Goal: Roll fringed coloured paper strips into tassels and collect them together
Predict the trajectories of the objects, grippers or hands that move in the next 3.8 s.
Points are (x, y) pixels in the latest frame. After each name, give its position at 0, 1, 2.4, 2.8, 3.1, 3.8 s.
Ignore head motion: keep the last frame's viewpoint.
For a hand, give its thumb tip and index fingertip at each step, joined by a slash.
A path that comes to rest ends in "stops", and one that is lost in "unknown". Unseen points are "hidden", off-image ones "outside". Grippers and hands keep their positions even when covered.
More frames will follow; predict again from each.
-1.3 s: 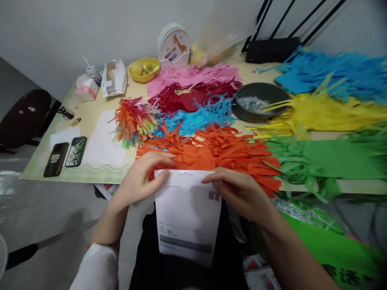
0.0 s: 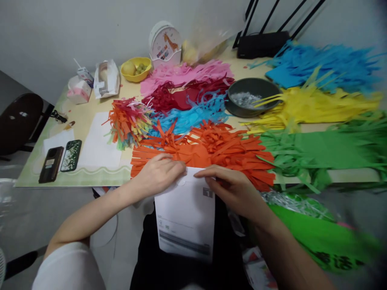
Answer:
white packaging envelope with tassel picture: (185, 213) (188, 217) (173, 191) (161, 195) (158, 196) (158, 183)
left hand: (183, 172)/(184, 171) (180, 181)/(188, 175) (156, 155)/(160, 163) (167, 154)/(166, 160) (168, 152)/(166, 154) (155, 156)/(154, 153)
right hand: (205, 178)/(194, 178) (204, 182)/(200, 171) (204, 177)/(196, 167) (179, 178)/(177, 169) (183, 175)/(179, 173) (186, 169)/(181, 166)

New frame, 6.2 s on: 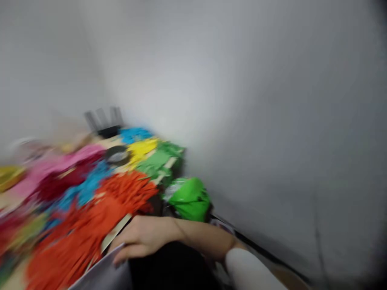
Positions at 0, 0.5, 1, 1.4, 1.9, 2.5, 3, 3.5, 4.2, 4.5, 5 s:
white packaging envelope with tassel picture: (103, 275) hidden outside outside outside outside outside outside outside outside outside
right hand: (113, 266)/(108, 266) outside outside outside outside outside outside outside outside outside outside

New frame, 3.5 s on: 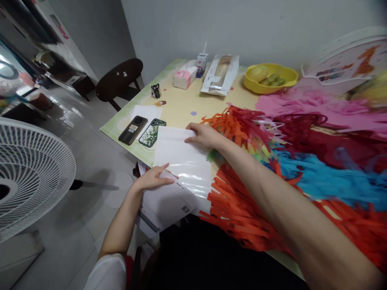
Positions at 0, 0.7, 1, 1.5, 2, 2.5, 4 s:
white packaging envelope with tassel picture: (163, 202) (165, 201) (165, 201) (161, 191) (181, 222) (178, 235) (175, 149)
bunch of multicoloured paper tassels: (245, 132) (245, 132) (245, 132) (245, 132) (245, 132) (245, 132) (242, 187)
glossy white sticker sheet: (183, 164) (185, 166) (184, 165) (275, 237) stops
left hand: (175, 183)/(176, 180) (174, 182)/(177, 180) (174, 181)/(175, 179) (161, 153)/(160, 154) (164, 167)/(165, 164) (130, 184)/(134, 168) (189, 174)/(192, 165)
right hand: (187, 140)/(185, 133) (188, 136)/(182, 134) (188, 137)/(182, 135) (204, 130)/(212, 116) (189, 180)/(198, 158) (206, 229)/(211, 181) (257, 200)/(235, 189)

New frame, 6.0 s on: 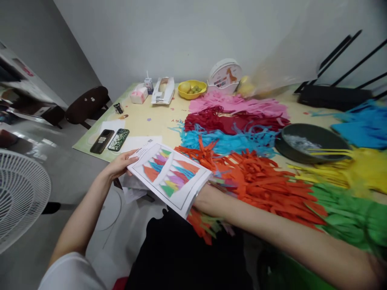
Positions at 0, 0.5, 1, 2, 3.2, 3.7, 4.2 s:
white packaging envelope with tassel picture: (170, 177) (195, 192) (186, 164) (216, 193) (220, 203) (214, 199) (223, 207)
bunch of multicoloured paper tassels: (209, 214) hidden hidden (222, 170) hidden hidden hidden
left hand: (141, 158)/(144, 150) (159, 167)/(163, 152) (154, 164)/(149, 147) (206, 203)/(200, 190) (207, 210)/(201, 203) (207, 205)/(199, 194) (209, 214)/(201, 199)

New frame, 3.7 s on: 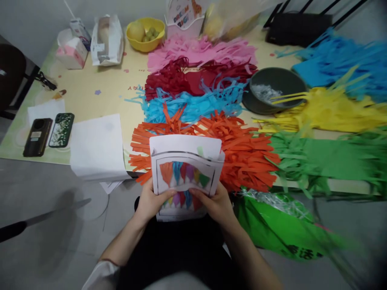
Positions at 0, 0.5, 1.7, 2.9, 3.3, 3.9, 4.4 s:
white packaging envelope with tassel picture: (184, 179) (192, 187) (188, 198) (188, 205) (190, 207) (190, 211) (189, 212)
left hand: (177, 189)/(170, 177) (180, 197)/(173, 181) (165, 169)/(161, 155) (175, 176)/(178, 168) (176, 173)/(178, 173) (176, 177)/(180, 174) (178, 183)/(184, 179)
right hand: (190, 187)/(193, 178) (220, 174)/(226, 165) (216, 178)/(217, 163) (210, 180)/(202, 173) (213, 179)/(203, 177) (213, 182)/(204, 184) (210, 186)/(196, 179)

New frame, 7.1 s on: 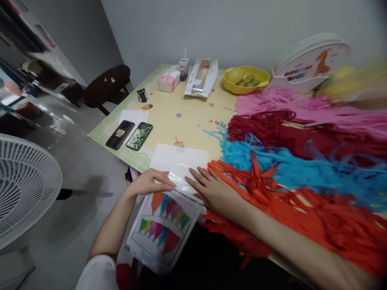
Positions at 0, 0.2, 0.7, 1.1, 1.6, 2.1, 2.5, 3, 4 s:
white packaging envelope with tassel picture: (163, 227) (161, 221) (163, 216) (162, 215) (161, 215) (163, 215) (163, 215) (163, 216) (162, 218)
right hand: (196, 192)/(186, 178) (196, 196)/(186, 181) (204, 192)/(199, 178) (203, 166)/(197, 156) (198, 157)/(203, 157) (196, 156)/(202, 154) (196, 149)/(201, 154) (203, 154)/(202, 155) (175, 150)/(170, 152)

